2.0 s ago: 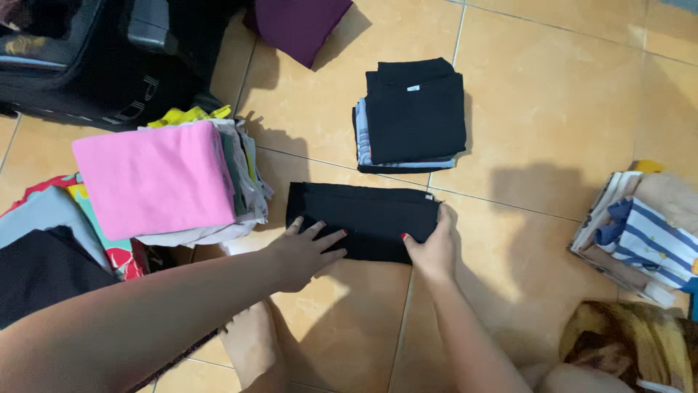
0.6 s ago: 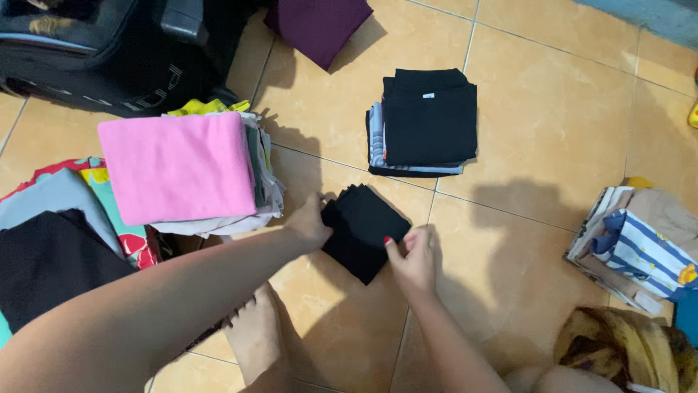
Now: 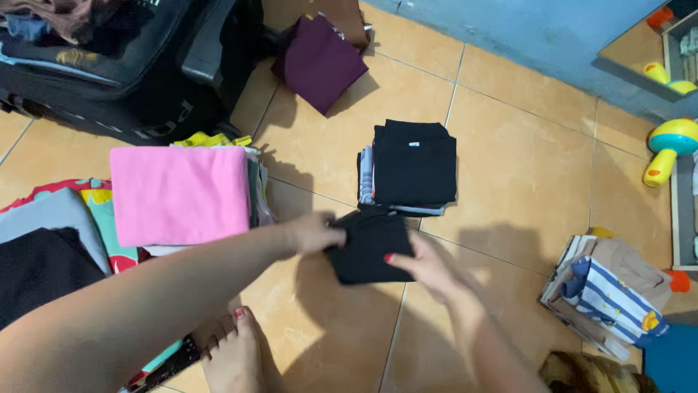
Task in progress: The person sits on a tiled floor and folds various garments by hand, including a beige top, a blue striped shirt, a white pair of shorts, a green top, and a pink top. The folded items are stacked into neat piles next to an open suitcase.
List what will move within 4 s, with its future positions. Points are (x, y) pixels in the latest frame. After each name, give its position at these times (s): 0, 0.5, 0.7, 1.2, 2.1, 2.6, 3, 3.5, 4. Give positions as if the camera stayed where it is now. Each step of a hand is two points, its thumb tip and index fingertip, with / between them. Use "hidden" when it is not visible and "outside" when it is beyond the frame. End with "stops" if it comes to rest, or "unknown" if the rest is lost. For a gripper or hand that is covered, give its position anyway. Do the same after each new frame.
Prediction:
black folded garment: (371, 248) (418, 162) (417, 161) (428, 150) (413, 148) stops
left hand: (345, 242)/(338, 232) (390, 172)/(383, 161) (386, 169)/(380, 156) (396, 147)/(393, 126) (360, 141)/(347, 134) (287, 89)/(285, 96) (286, 90)/(287, 97) (283, 87)/(290, 99) (261, 43)/(320, 63)
right hand: (389, 259)/(384, 235) (438, 168)/(442, 153) (435, 169)/(440, 154) (440, 160)/(451, 156) (392, 138)/(402, 125) (345, 77)/(376, 70) (334, 96)/(334, 108) (330, 81)/(329, 85) (382, 102)/(352, 81)

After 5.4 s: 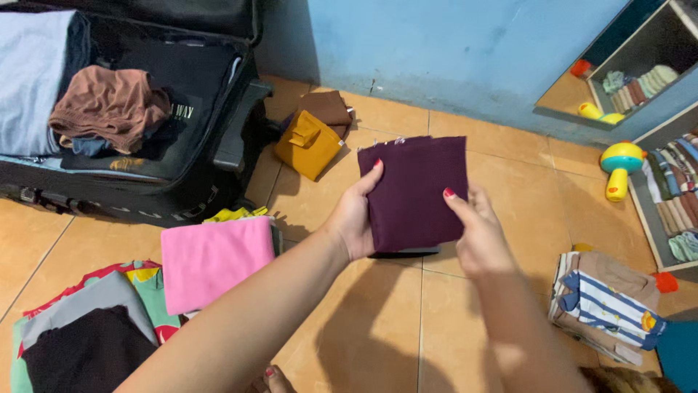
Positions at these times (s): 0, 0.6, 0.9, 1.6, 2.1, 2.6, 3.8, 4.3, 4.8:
mustard yellow folded garment: (309, 144) (309, 144) (309, 144) (309, 144) (301, 136) (299, 147) (416, 194) (402, 190) (402, 190)
left hand: (380, 162)/(419, 176) (392, 188)/(387, 176) (387, 195)/(384, 184) (342, 171)/(333, 170) (285, 155)/(287, 155) (285, 159)/(292, 163) (386, 206)/(390, 176) (335, 170)/(318, 156) (288, 178)/(277, 170)
right hand: (455, 193)/(451, 178) (442, 196)/(446, 178) (441, 202)/(443, 187) (388, 171)/(387, 163) (325, 167)/(321, 168) (319, 156)/(320, 157) (446, 204)/(450, 183) (377, 169)/(378, 157) (319, 162)/(331, 162)

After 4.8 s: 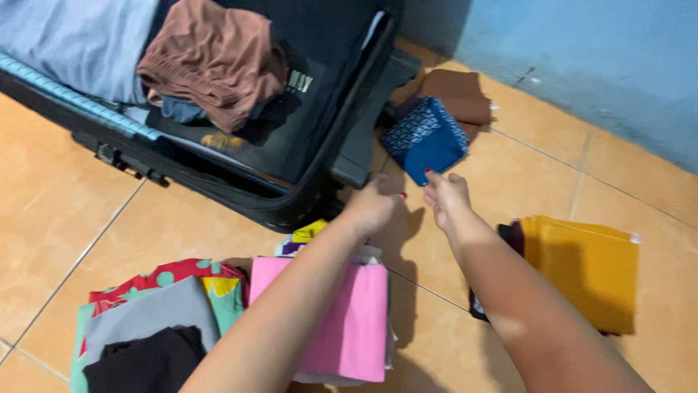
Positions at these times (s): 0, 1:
blue patterned folded garment: (426, 140) (481, 173)
left hand: (401, 198)/(383, 176) (431, 167)/(415, 156)
right hand: (429, 172)/(440, 173) (519, 204)/(509, 153)

